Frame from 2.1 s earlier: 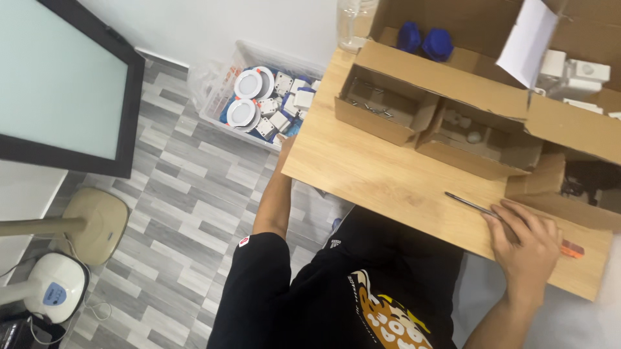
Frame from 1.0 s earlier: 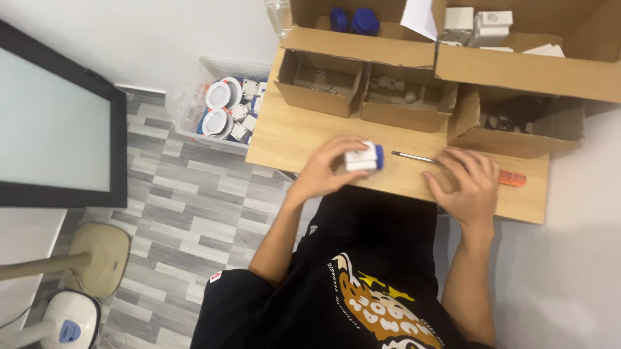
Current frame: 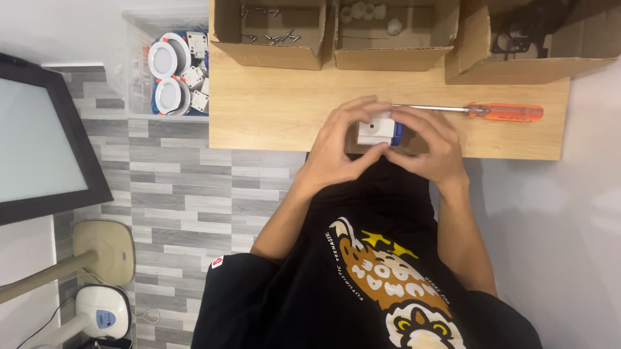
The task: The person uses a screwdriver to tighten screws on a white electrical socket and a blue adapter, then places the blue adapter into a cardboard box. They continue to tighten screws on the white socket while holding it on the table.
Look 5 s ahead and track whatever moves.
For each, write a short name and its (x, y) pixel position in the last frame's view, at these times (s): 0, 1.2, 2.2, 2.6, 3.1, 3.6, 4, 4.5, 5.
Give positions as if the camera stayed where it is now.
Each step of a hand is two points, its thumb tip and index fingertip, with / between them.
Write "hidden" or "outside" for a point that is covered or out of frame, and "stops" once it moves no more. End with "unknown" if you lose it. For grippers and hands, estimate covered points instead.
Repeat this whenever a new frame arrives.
white and blue electrical socket: (379, 131) (375, 144) (372, 139) (376, 134) (357, 96) stops
orange-handled screwdriver: (468, 111) (468, 111) (468, 111) (468, 111) (476, 123) (461, 145) (460, 140) (456, 142) (453, 143)
small white plastic cap: (372, 127) hidden (385, 38) hidden hidden hidden hidden hidden hidden
left hand: (390, 146)/(375, 123) (359, 158)/(365, 137) (384, 55)/(377, 46) (393, 163)/(386, 126) (367, 114)/(366, 90) (367, 113)/(366, 91) stops
right hand: (381, 144)/(393, 116) (376, 156)/(383, 125) (375, 154)/(387, 121) (448, 128)/(460, 113) (492, 133)/(510, 126) (495, 157)/(507, 146) (491, 150)/(502, 143) (496, 150)/(492, 142) (496, 149)/(487, 146)

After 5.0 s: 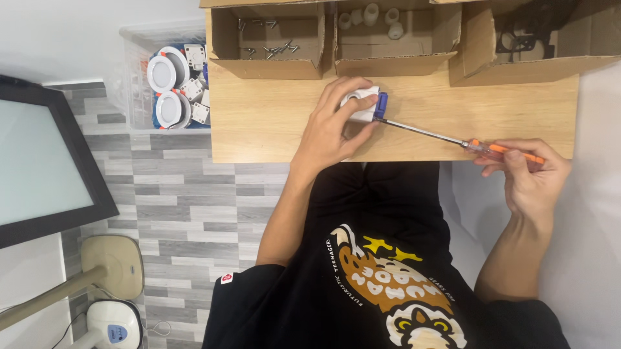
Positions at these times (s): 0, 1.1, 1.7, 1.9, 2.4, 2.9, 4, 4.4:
right hand: (509, 149)/(499, 146) (485, 168)/(496, 161) (492, 160)/(498, 154) (508, 151)/(501, 138) (489, 160)/(501, 154) (498, 150)/(498, 147) (509, 157)/(501, 146) (493, 159)/(503, 153)

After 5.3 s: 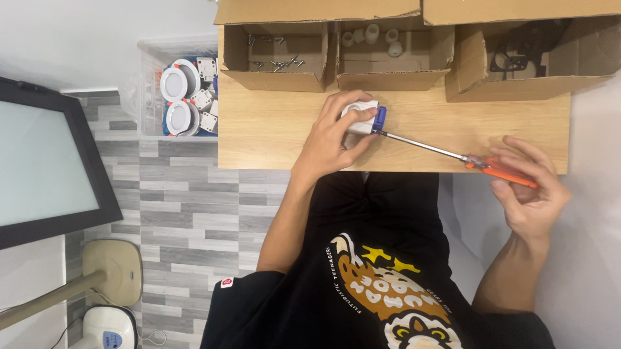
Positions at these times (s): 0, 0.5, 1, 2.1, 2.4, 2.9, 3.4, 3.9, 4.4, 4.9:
orange-handled screwdriver: (463, 158) (466, 161) (464, 163) (466, 161) (468, 164) (478, 161) (484, 156) (475, 160) (463, 154) (460, 154)
left hand: (376, 134)/(373, 116) (376, 134)/(373, 115) (377, 133)/(374, 116) (381, 129)/(378, 114) (372, 127)/(369, 122) (298, 49)/(286, 59) (386, 132)/(370, 96) (375, 141)/(369, 122) stops
right hand: (498, 178)/(503, 160) (491, 178)/(509, 169) (492, 171)/(500, 168) (503, 177)/(507, 168) (505, 178)/(510, 168) (511, 179)/(519, 170) (527, 179)/(536, 170) (523, 176)/(528, 170) (507, 171)/(513, 164) (507, 167)/(508, 160)

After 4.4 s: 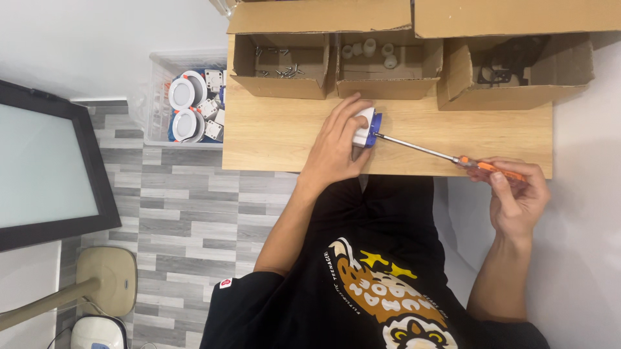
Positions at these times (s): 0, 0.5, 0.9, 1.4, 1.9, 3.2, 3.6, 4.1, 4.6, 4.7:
left hand: (370, 144)/(366, 128) (371, 146)/(370, 126) (376, 149)/(377, 115) (381, 149)/(377, 118) stops
right hand: (495, 174)/(500, 168) (495, 170)/(496, 164) (499, 170)/(495, 164) (483, 170)/(477, 170) (475, 184)/(486, 174) (481, 174)/(490, 166) (487, 170)/(485, 168) (496, 165)/(483, 166) (493, 171)/(487, 168) (494, 166)/(484, 170)

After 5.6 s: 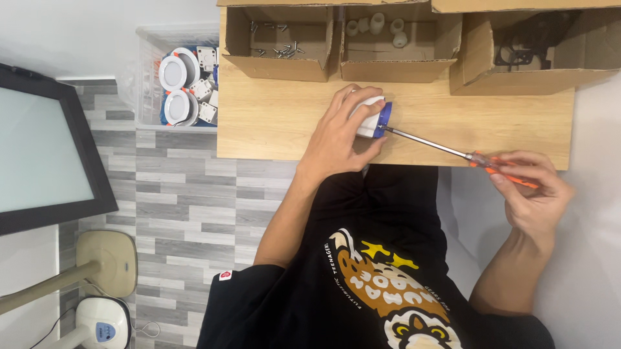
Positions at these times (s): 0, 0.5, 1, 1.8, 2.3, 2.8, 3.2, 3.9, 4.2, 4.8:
white and blue electrical socket: (372, 117) (372, 116) (372, 116) (368, 118) (368, 118) (371, 120) (370, 126) (372, 135) stops
orange-handled screwdriver: (466, 156) (466, 155) (463, 157) (475, 156) (482, 152) (484, 159) (487, 164) (474, 167) stops
left hand: (384, 137)/(383, 107) (376, 129)/(380, 109) (375, 129)/(380, 108) (347, 99)/(347, 93) (327, 71)/(315, 75) (394, 139)/(378, 98) (392, 143)/(381, 118) (391, 152)/(389, 136) stops
right hand: (493, 173)/(502, 165) (496, 166)/(503, 161) (497, 168)/(496, 161) (511, 174)/(516, 167) (513, 177)/(522, 167) (543, 175)/(539, 170) (553, 180)/(547, 173) (535, 177)/(528, 173) (529, 173)/(518, 172) (498, 195)/(508, 184)

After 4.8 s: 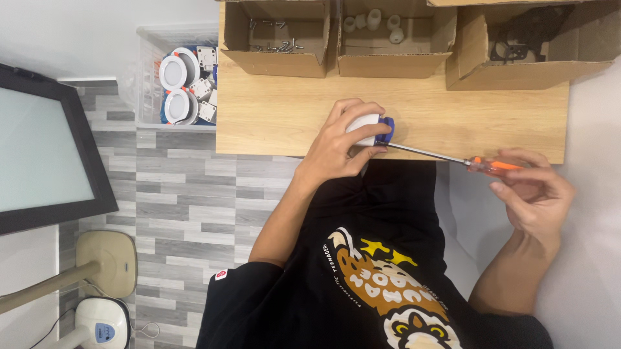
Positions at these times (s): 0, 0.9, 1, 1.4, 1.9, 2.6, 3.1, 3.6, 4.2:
right hand: (495, 189)/(504, 177) (511, 161)/(500, 163) (505, 166)/(504, 163) (509, 163)/(500, 161) (496, 182)/(515, 165) (493, 184)/(515, 163) (505, 174)/(517, 164) (506, 170)/(510, 163) (507, 170)/(505, 160)

